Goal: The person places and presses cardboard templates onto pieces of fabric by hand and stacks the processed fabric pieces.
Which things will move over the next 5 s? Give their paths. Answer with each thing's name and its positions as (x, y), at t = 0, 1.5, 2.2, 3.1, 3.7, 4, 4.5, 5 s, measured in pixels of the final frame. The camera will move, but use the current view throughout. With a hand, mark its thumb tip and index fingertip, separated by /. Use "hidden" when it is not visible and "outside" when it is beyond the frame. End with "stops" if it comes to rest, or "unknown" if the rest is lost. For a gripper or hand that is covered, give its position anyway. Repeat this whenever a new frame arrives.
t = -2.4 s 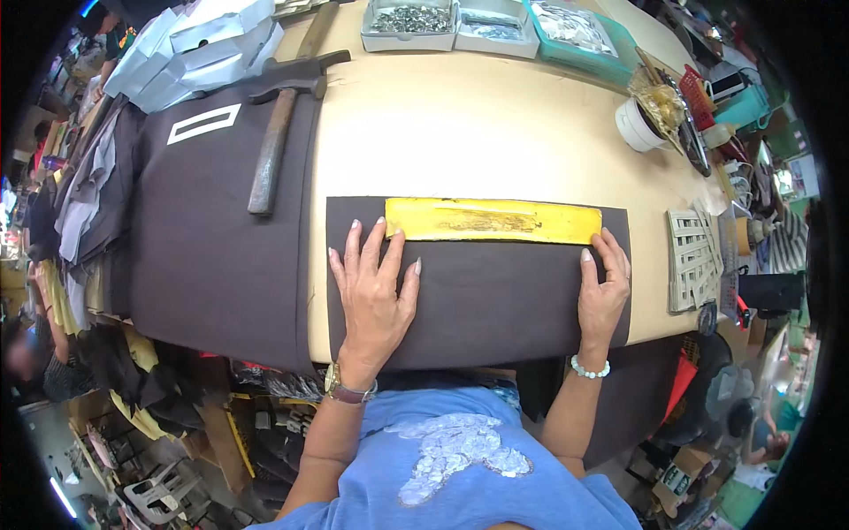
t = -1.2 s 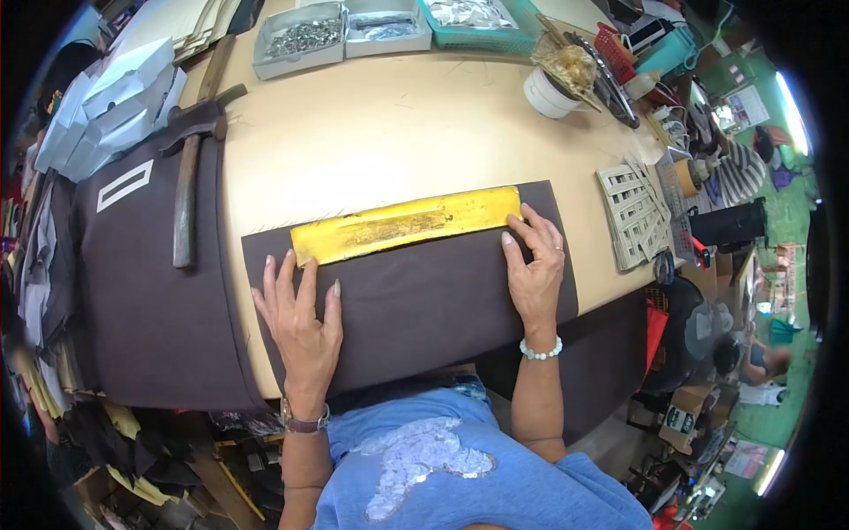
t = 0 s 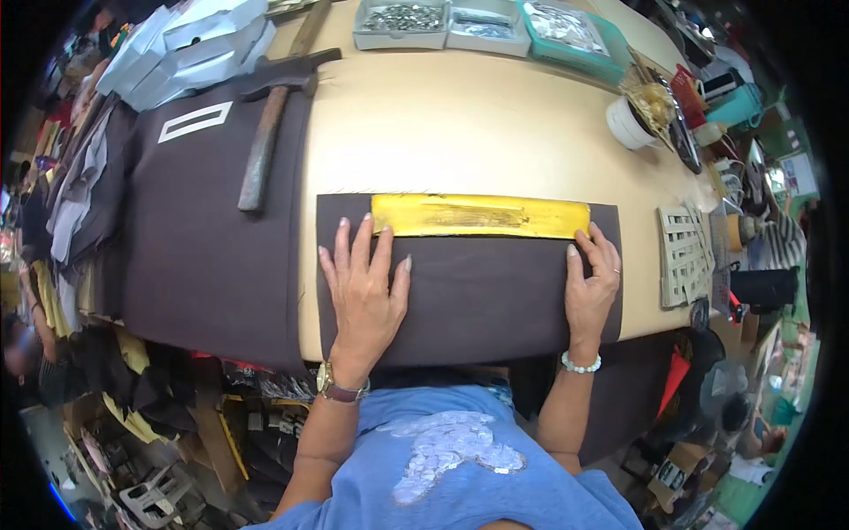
slotted cardboard template: hidden (695, 235) (680, 192) (492, 257) stops
left hand: (399, 265)/(386, 230) (414, 247)/(421, 216) (419, 238)/(423, 228) (416, 251)/(412, 214) stops
right hand: (572, 251)/(581, 234) (703, 270)/(712, 256) (700, 268)/(712, 251) (554, 255)/(566, 224) (555, 254)/(573, 227) stops

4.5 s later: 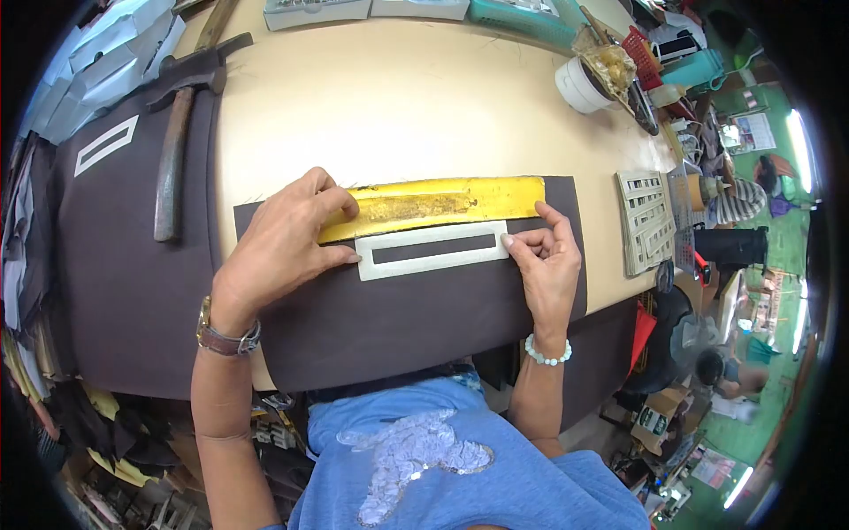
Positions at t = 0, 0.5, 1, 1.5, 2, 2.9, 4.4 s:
yellow guide strip: (431, 203) (431, 203) (431, 203) (431, 203) (431, 203) (423, 97) (444, 73)
slotted cardboard template: (434, 248) (433, 245) (431, 231) (101, 153) stops
dark brown fabric piece: (418, 305) (418, 305) (418, 305) (418, 305) (418, 305) (418, 305) (135, 261)
left hand: (351, 256)/(343, 215) (351, 257)/(344, 214) (349, 251)/(352, 219) (337, 294)/(369, 262) (327, 298)/(379, 274) (322, 317)/(273, 276) (67, 176)/(45, 183)
right hand: (509, 238)/(532, 210) (507, 237)/(530, 211) (503, 243)/(504, 234) (382, 292)/(377, 240) (525, 255)/(540, 213) (440, 126)/(441, 95) (161, 143)/(184, 90)

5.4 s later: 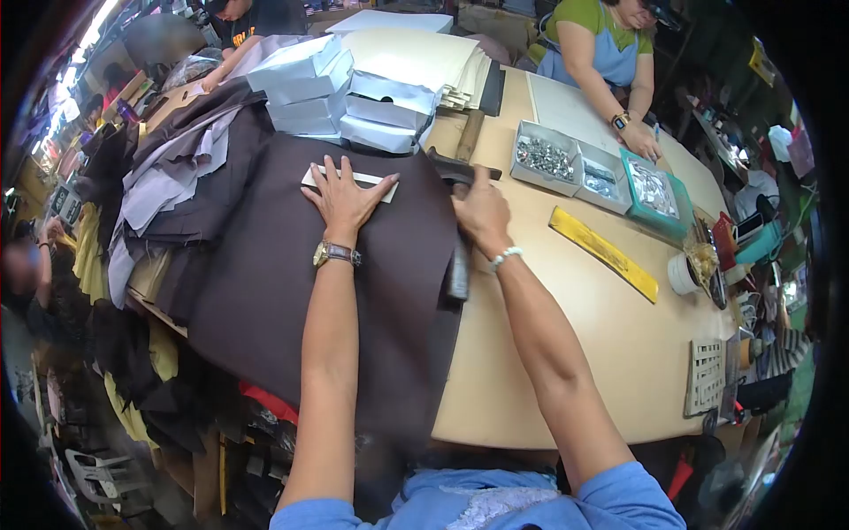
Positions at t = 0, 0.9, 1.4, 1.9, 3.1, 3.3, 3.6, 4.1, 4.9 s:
yellow guide strip: (608, 252) (608, 252) (608, 252) (608, 252) (608, 252) (608, 252) (605, 253) (601, 326) (588, 336)
dark brown fabric piece: (322, 281) (368, 295) stops
dark brown fabric piece: hidden hidden (639, 489) (639, 489) (618, 379) (625, 381) (632, 389) stops
claw hammer: (460, 232) (437, 231) (447, 232) stops
left hand: (395, 180)/(342, 159) (393, 181)/(341, 159) (351, 189)/(360, 158) (458, 223)/(446, 169) (592, 428)/(616, 369) (577, 447)/(605, 413) (584, 441)/(611, 420) (579, 450)/(609, 427) (537, 360)/(537, 329)
right hand: (453, 195)/(480, 170) (432, 226)/(450, 197) (628, 432)/(657, 419) (638, 456)/(648, 456) (628, 419)/(654, 399) (651, 381)/(673, 352) (606, 261)/(619, 243) (627, 322)/(632, 315) (645, 365)/(653, 353)

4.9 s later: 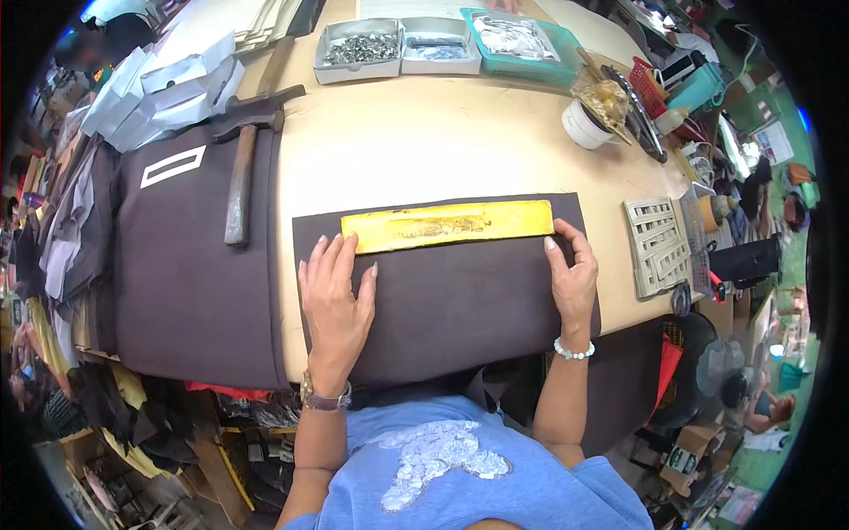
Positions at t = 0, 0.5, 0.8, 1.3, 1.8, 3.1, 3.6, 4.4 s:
left hand: (368, 272)/(350, 236) (369, 272)/(354, 241) (370, 271)/(354, 241) (369, 272)/(353, 240) (369, 273)/(354, 242) (375, 264)/(393, 225) stops

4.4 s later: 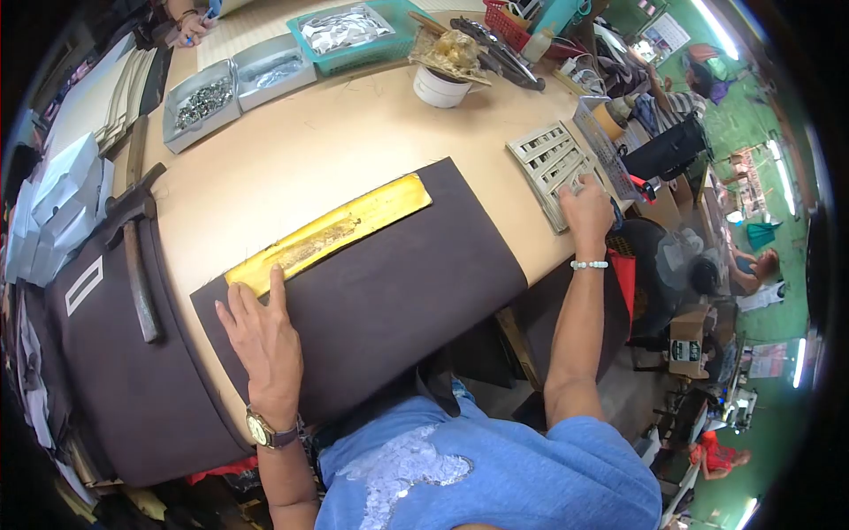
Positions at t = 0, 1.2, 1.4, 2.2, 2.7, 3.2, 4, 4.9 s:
slotted cardboard template: (568, 176) (346, 269) (336, 271) (337, 273) (336, 273) stops
left hand: (266, 312)/(269, 266) (257, 287)/(257, 269) (271, 298)/(257, 270) (275, 299)/(257, 270) (274, 299)/(257, 270) (284, 313)/(288, 304) (268, 333)/(293, 300) (275, 333)/(271, 297)
right hand: (567, 186)/(584, 181) (384, 235)/(384, 204) (382, 233)/(383, 202) (397, 232)/(403, 195) (399, 238)/(409, 206) (400, 246)/(397, 240) (415, 243)/(408, 205) (426, 216)/(425, 179)

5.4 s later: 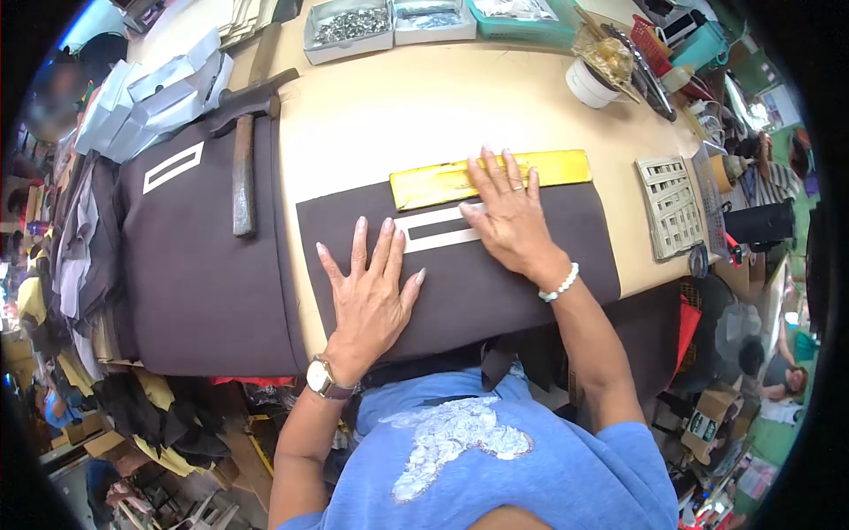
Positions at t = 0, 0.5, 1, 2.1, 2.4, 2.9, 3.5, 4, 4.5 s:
yellow guide strip: (492, 176) (463, 89) stops
slotted cardboard template: (447, 227) (447, 227) (274, 276) (98, 396) (131, 239) (169, 169) stops
dark brown fabric piece: (458, 272) (458, 272) (301, 309) (166, 367) (199, 283) (218, 249) (207, 251) stops
claw hammer: (243, 164) (243, 164) (243, 164) (243, 164) hidden hidden hidden (265, 107) (253, 100)
left hand: (416, 276)/(396, 233) (359, 295)/(326, 262) (211, 387)/(174, 356) (92, 442)/(67, 428) (101, 286)/(81, 267) (158, 173)/(140, 174) (208, 142)/(181, 141) stops
right hand: (465, 207)/(472, 158) (506, 114)/(519, 79) (454, 194)/(473, 204) (176, 356)/(127, 333) (230, 219)/(208, 175) (248, 147)/(254, 116) (256, 131)/(262, 98) (250, 139)/(256, 101) (243, 71)/(257, 41)

